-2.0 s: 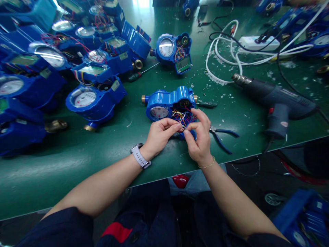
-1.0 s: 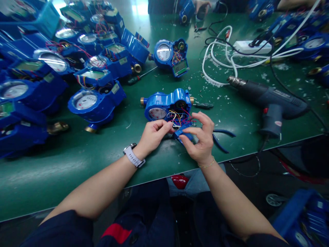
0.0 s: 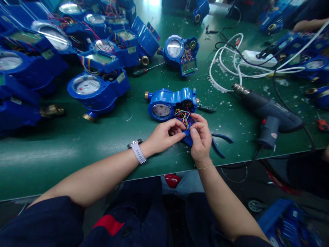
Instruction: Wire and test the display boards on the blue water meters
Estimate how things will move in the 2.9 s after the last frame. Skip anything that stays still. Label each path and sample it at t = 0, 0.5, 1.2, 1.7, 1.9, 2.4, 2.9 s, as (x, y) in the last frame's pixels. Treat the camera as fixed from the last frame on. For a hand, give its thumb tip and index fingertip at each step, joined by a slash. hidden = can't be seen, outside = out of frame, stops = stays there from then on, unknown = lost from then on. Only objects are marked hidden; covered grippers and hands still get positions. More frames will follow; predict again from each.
right hand: (192, 129)/(190, 130) (192, 129)/(190, 129) (186, 132)/(185, 128) (190, 127)/(188, 130) (191, 127)/(189, 130) (190, 128)/(186, 129) (210, 128)/(214, 122)

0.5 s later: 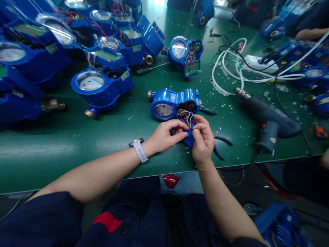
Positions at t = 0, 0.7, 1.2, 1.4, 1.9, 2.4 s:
right hand: (194, 130)/(192, 130) (188, 133)/(187, 129) (192, 128)/(190, 131) (193, 128)/(191, 131) (192, 129)/(188, 130) (212, 130)/(216, 124)

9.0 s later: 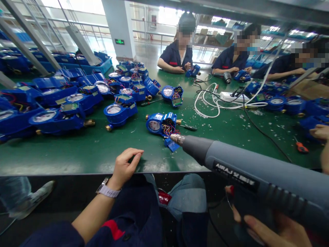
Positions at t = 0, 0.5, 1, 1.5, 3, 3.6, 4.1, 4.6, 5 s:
gray heat gun: (260, 182) (264, 147) (245, 135) (241, 131) stops
left hand: (140, 153)/(143, 153) (166, 135)/(165, 134) (166, 132)/(164, 135) (168, 132)/(165, 135) (167, 131)/(165, 133) (167, 132)/(166, 133) (168, 131)/(166, 132) (168, 134)/(167, 133) (170, 137)/(168, 136)
right hand: (243, 213)/(240, 192) (264, 155)/(251, 150) (241, 143)/(240, 144) (198, 137)/(198, 136) (167, 134)/(167, 136) (168, 134)/(165, 136) (168, 134)/(166, 135) (169, 134)/(168, 137) (171, 135)/(170, 137)

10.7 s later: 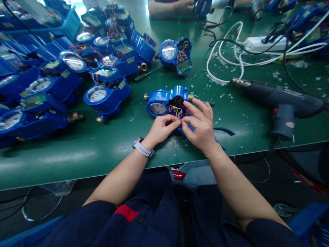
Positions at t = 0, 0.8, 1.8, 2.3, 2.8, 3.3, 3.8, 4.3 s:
left hand: (185, 121)/(180, 126) (184, 121)/(179, 126) (186, 122)/(180, 124) (181, 123)/(181, 124) (180, 124)/(180, 126) (179, 123)/(178, 127) (180, 120)/(179, 125) (171, 112)/(173, 114)
right hand: (183, 121)/(181, 123) (183, 121)/(180, 123) (190, 121)/(183, 116) (186, 121)/(183, 123) (183, 121)/(182, 124) (182, 121)/(181, 124) (186, 119)/(184, 118) (178, 127)/(179, 123)

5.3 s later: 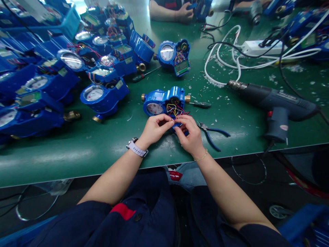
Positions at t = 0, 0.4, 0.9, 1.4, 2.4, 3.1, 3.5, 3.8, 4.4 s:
blue display board module with wires: (178, 129) (178, 129) (177, 131) (179, 128) (174, 133) (167, 131) (167, 127) (165, 125) (167, 128)
left hand: (176, 123)/(173, 124) (175, 120)/(173, 124) (173, 119)/(173, 125) (170, 117)/(173, 121) (177, 130)/(173, 121) (163, 122)/(158, 126) (170, 131)/(167, 127) (168, 130)/(169, 123) (166, 134)/(168, 129)
right hand: (176, 127)/(175, 122) (179, 126)/(181, 123) (177, 125)/(176, 123) (189, 120)/(187, 122) (176, 133)/(183, 119) (170, 132)/(166, 123) (170, 125)/(168, 121) (169, 121)/(168, 123) (182, 113)/(166, 126)

